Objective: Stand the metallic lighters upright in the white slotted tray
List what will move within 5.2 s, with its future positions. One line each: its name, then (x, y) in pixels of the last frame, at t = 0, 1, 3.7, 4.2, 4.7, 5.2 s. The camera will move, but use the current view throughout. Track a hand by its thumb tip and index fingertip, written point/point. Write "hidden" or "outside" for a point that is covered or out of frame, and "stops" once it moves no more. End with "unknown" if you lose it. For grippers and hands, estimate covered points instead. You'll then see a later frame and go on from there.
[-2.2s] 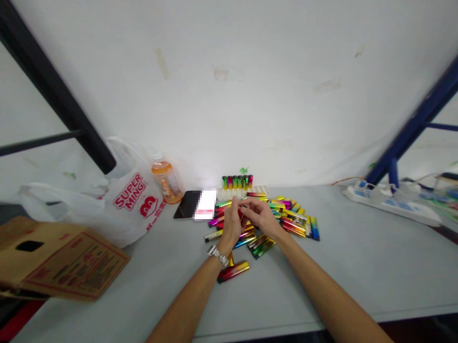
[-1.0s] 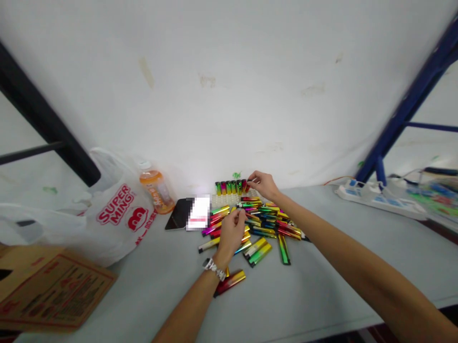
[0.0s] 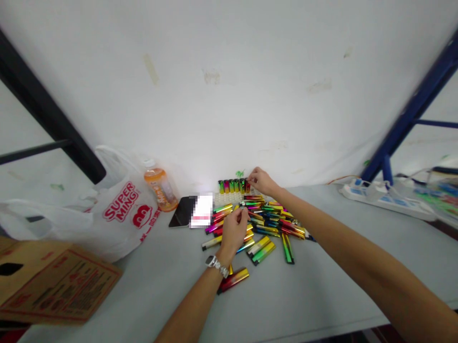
red and gold metallic lighter: hidden hidden (257, 215) (241, 210) (216, 211) (214, 186)
left hand: (248, 208)/(249, 221) (244, 207)/(245, 222) (243, 208)/(248, 225) (245, 207)/(242, 207) (229, 210)/(228, 208) (216, 185)/(217, 182)
right hand: (250, 182)/(246, 182) (247, 195)/(250, 194) (256, 202)/(255, 222) (245, 209)/(244, 212) (229, 216)/(227, 211) (242, 219)/(238, 222)

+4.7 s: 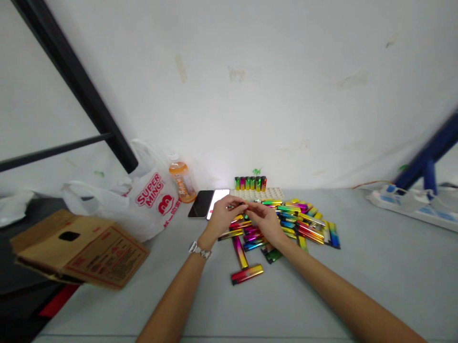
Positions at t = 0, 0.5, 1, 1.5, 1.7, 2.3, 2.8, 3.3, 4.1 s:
red and gold metallic lighter: (233, 205) (230, 182) stops
green and gold metallic lighter: hidden (248, 210) (248, 210) (248, 210) (248, 210) (254, 204) (273, 212) (277, 216) (279, 219)
left hand: (246, 206)/(245, 203) (233, 180)/(234, 178) (233, 180)/(235, 178) (227, 186)/(233, 180) (228, 186)/(233, 179) (239, 205)/(241, 194) (249, 211)/(252, 205) (256, 216)/(259, 215) (256, 218)/(260, 216)
right hand: (246, 211)/(244, 207) (258, 215)/(254, 217) (257, 218)/(253, 221) (258, 212)/(250, 211) (254, 212)/(247, 210) (252, 207)/(248, 205) (275, 197)/(267, 203) (273, 202)/(273, 224) (277, 202)/(274, 227)

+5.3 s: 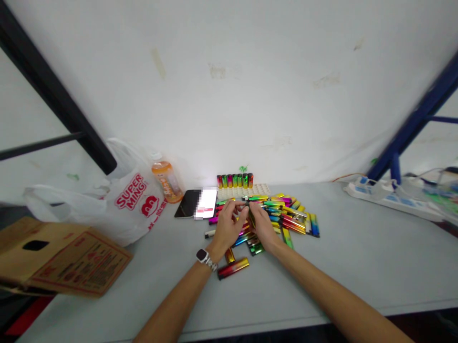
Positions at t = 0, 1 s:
green and gold metallic lighter: (249, 212) (216, 181)
left hand: (245, 209)/(245, 207) (221, 180)/(222, 179)
right hand: (249, 204)/(247, 214) (241, 213)/(240, 208)

